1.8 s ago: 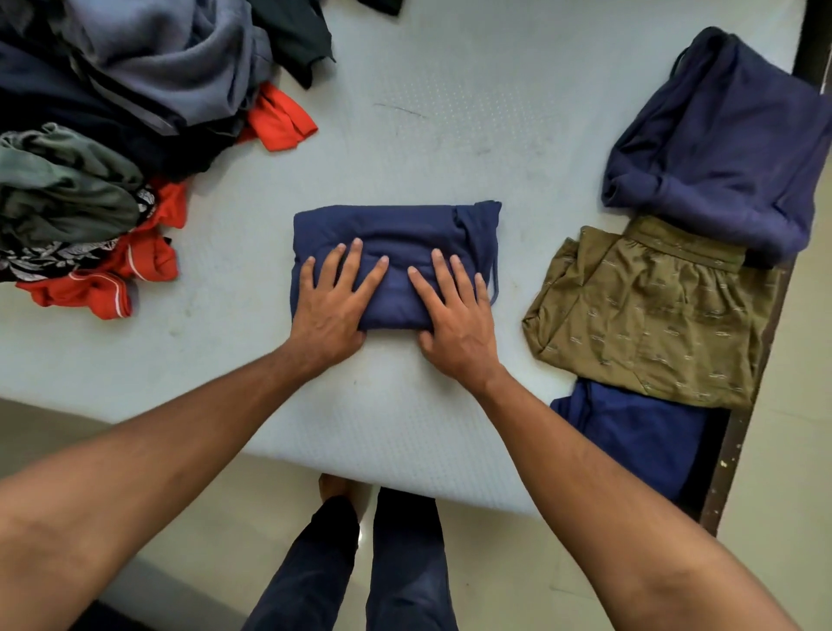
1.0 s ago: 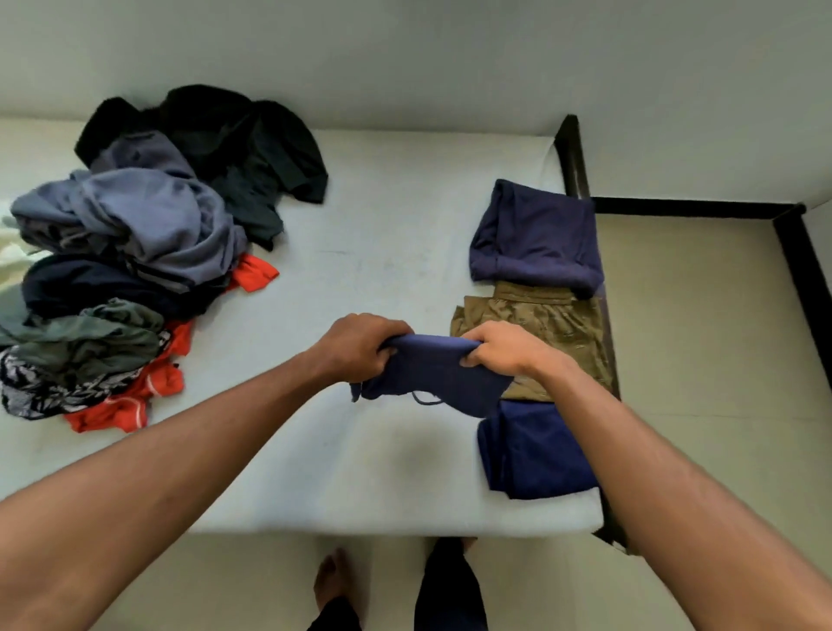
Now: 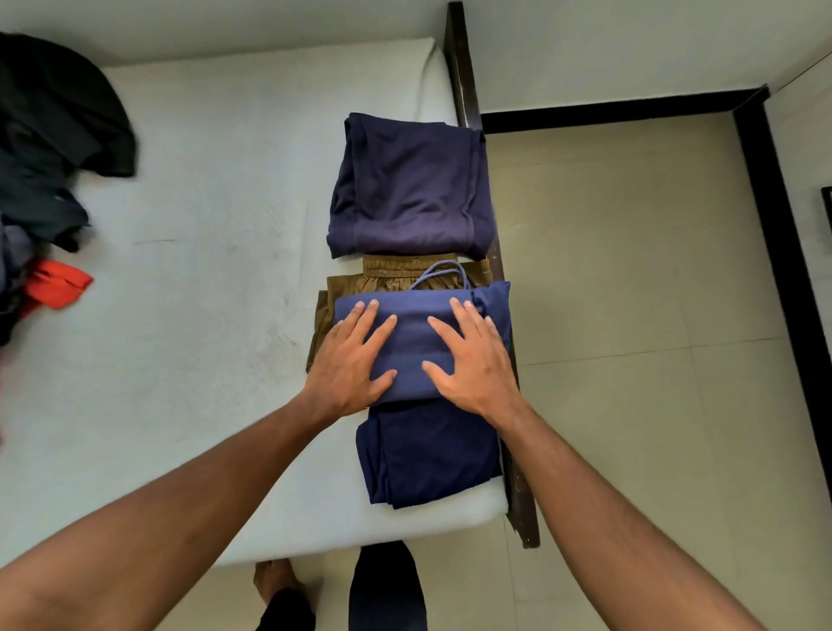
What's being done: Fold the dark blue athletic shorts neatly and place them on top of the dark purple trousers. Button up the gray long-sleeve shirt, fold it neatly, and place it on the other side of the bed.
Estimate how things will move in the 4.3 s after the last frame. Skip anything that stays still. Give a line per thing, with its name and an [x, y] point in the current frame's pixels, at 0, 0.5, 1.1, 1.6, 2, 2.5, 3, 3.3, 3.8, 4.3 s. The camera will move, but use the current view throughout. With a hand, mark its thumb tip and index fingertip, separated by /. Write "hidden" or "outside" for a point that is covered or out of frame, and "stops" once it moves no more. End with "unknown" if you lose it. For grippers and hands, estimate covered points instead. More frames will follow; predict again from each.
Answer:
dark blue athletic shorts: [420, 341] [423, 341] [451, 336] stops
gray long-sleeve shirt: [13, 254] [13, 254] [13, 254] [37, 202] [46, 208] [111, 251] [135, 304] [153, 298] [143, 304] [164, 305]
left hand: [392, 372]/[387, 316] [390, 363]/[390, 314] [103, 417]/[109, 402] outside outside outside [25, 390]/[32, 375] [60, 359]/[37, 320] [49, 361]/[36, 350] [107, 434]/[123, 381]
right hand: [426, 362]/[433, 315] [417, 350]/[424, 304] [190, 378]/[190, 377] outside outside [98, 350]/[74, 358] [183, 468]/[172, 480] [110, 380]/[125, 359] [60, 315]/[66, 318] [167, 216]/[207, 221]

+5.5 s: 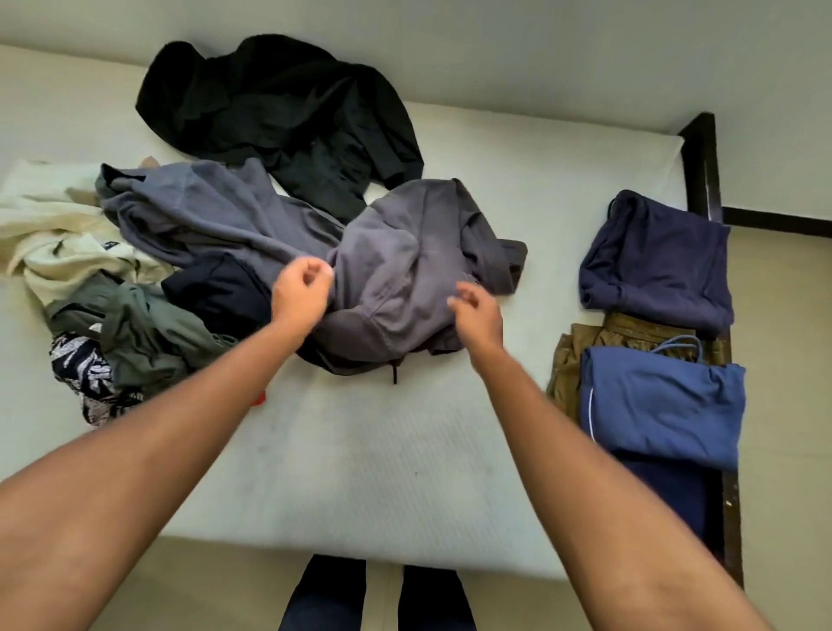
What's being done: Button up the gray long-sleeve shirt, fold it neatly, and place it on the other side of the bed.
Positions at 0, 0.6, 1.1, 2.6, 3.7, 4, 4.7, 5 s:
gray long-sleeve shirt: [354, 267] [356, 263] [342, 232] [433, 358] [375, 269] [382, 272] [370, 320] [382, 343]
left hand: [330, 273]/[328, 273] [352, 312]/[342, 316] [298, 216]/[286, 238] [335, 343]/[371, 323] [325, 400]/[308, 403] [348, 368]/[341, 380] [252, 469]/[259, 479] [173, 522]/[175, 516]
right hand: [449, 302]/[457, 287] [430, 313]/[432, 317] [408, 223]/[406, 238] [658, 378]/[638, 355] [414, 359]/[432, 360] [382, 375]/[388, 373] [400, 497]/[408, 474] [424, 532]/[440, 509]

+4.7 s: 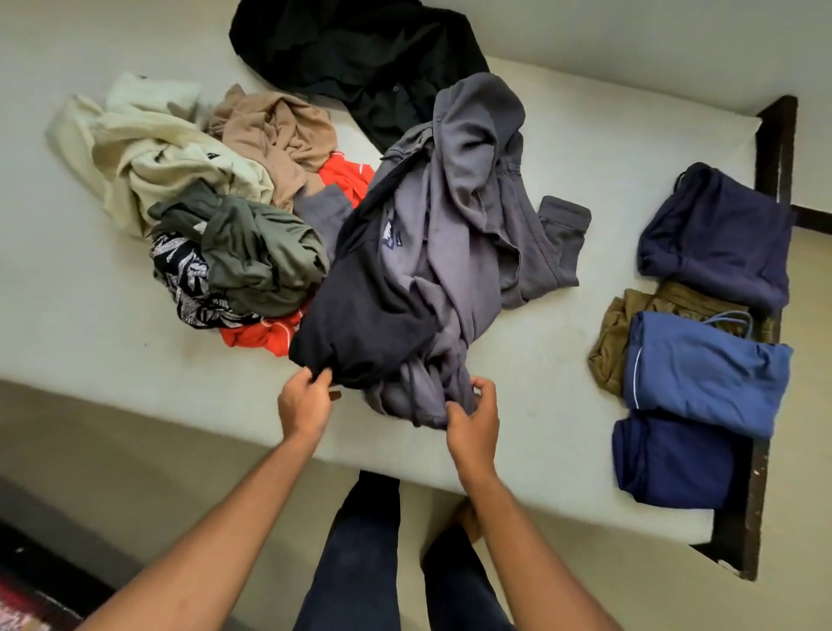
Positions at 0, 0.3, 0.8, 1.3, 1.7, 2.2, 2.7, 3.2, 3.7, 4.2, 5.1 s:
gray long-sleeve shirt: [442, 254] [446, 280] [452, 264] [462, 254] [458, 254] [461, 250] [422, 273] [439, 272] [449, 269] [459, 299] [453, 316]
left hand: [320, 376]/[326, 386] [246, 413]/[246, 410] [375, 292]/[361, 265] [364, 228]/[356, 228] [370, 262]/[400, 235] [350, 323]/[340, 308] [277, 318]/[257, 327] [340, 392]/[336, 397] [391, 410]/[399, 371] [356, 414]/[379, 386] [434, 272]/[418, 262]
right hand: [456, 414]/[466, 395] [471, 453]/[485, 436] [427, 318]/[442, 315] [495, 299]/[497, 302] [485, 267]/[494, 259] [404, 207]/[402, 206] [372, 153]/[370, 145] [421, 334]/[428, 319] [493, 396]/[496, 371] [466, 489]/[465, 469] [453, 195]/[474, 163]

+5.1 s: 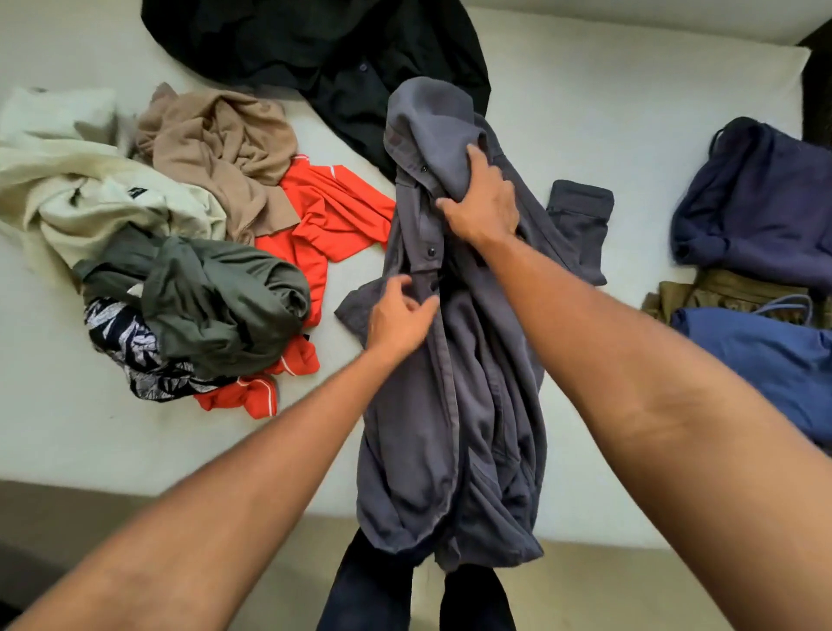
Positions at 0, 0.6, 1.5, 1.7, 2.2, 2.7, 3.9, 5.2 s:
gray long-sleeve shirt: [462, 338] [466, 329] [443, 360] [450, 363] [507, 360] [521, 414] [425, 241] [442, 332]
left hand: [436, 300]/[413, 287] [368, 240]/[373, 240] [368, 265]/[355, 199] [374, 286]/[363, 259] [273, 313]/[284, 284] [487, 311]/[412, 239] [381, 376]/[359, 386] [448, 553]/[437, 514]
right hand: [446, 200]/[468, 156] [577, 308]/[571, 293] [406, 224]/[382, 204] [456, 196]/[428, 172] [635, 277]/[611, 256] [466, 276]/[433, 248] [516, 278]/[534, 229] [565, 501]/[543, 454]

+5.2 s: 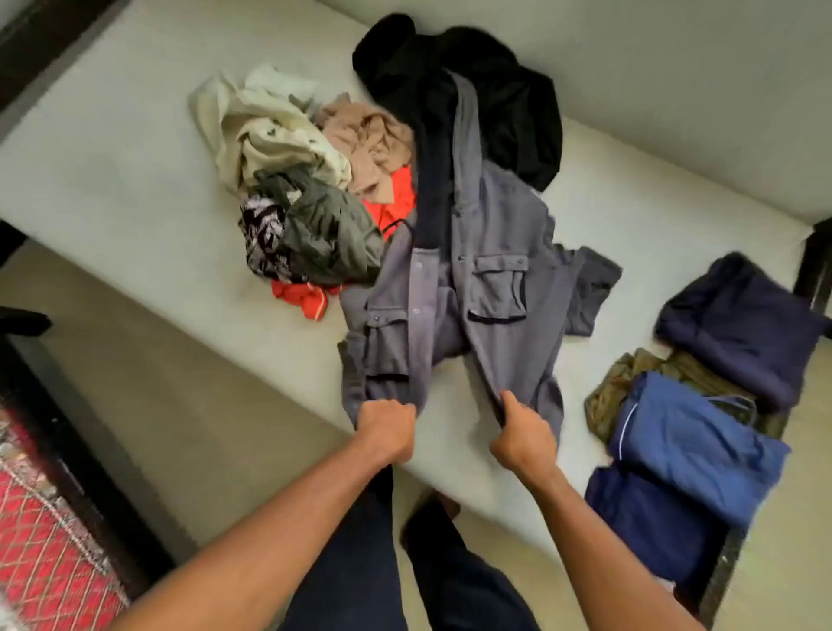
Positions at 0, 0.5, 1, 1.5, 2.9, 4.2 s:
gray long-sleeve shirt: [462, 286] [458, 297] [454, 300] [457, 300] [461, 312] [465, 312]
left hand: [403, 434]/[405, 413] [389, 480]/[407, 428] [425, 491]/[418, 462] [446, 420]/[434, 420] [420, 450]/[425, 416] [488, 478]/[496, 491]
right hand: [500, 438]/[497, 404] [485, 492]/[493, 436] [473, 497]/[474, 463] [475, 491]/[478, 472] [507, 502]/[494, 491] [520, 487]/[511, 478]

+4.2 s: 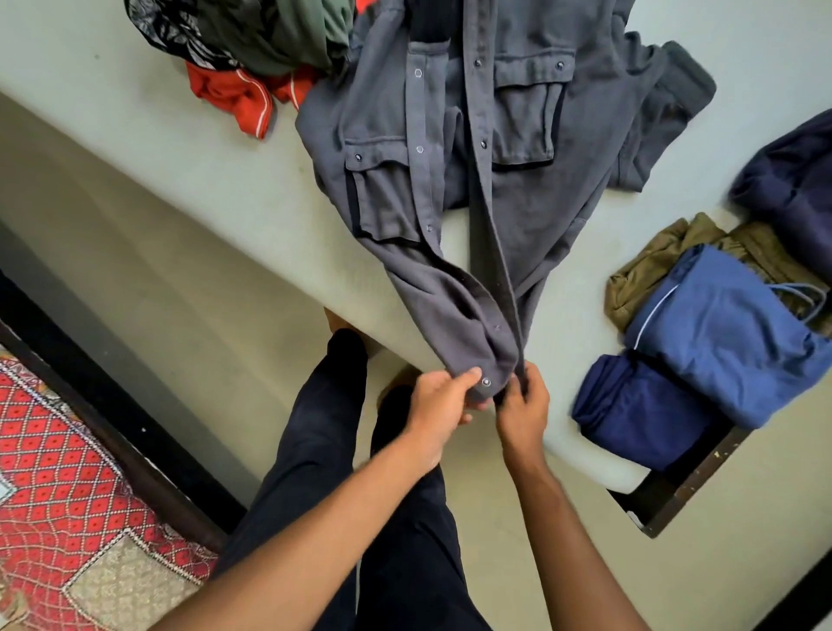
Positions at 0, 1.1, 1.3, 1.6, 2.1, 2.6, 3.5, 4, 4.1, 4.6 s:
gray long-sleeve shirt: [471, 143] [477, 127] [474, 129] [471, 135] [473, 140] stops
left hand: [473, 365]/[481, 381] [441, 239]/[424, 247] [447, 275]/[438, 275] [438, 330]/[443, 311] [467, 328]/[475, 321] [466, 310]/[452, 294] [478, 306]/[471, 298] [469, 319]/[460, 300] [469, 317]/[462, 297] [470, 312]/[473, 308]
right hand: [510, 376]/[501, 366] [538, 301]/[539, 294] [518, 296]/[518, 289] [510, 322]/[509, 315] [523, 328]/[517, 324] [511, 320]/[513, 314] [500, 316]/[499, 313] [497, 318]/[495, 315] [490, 317]/[491, 313] [479, 316]/[475, 314]

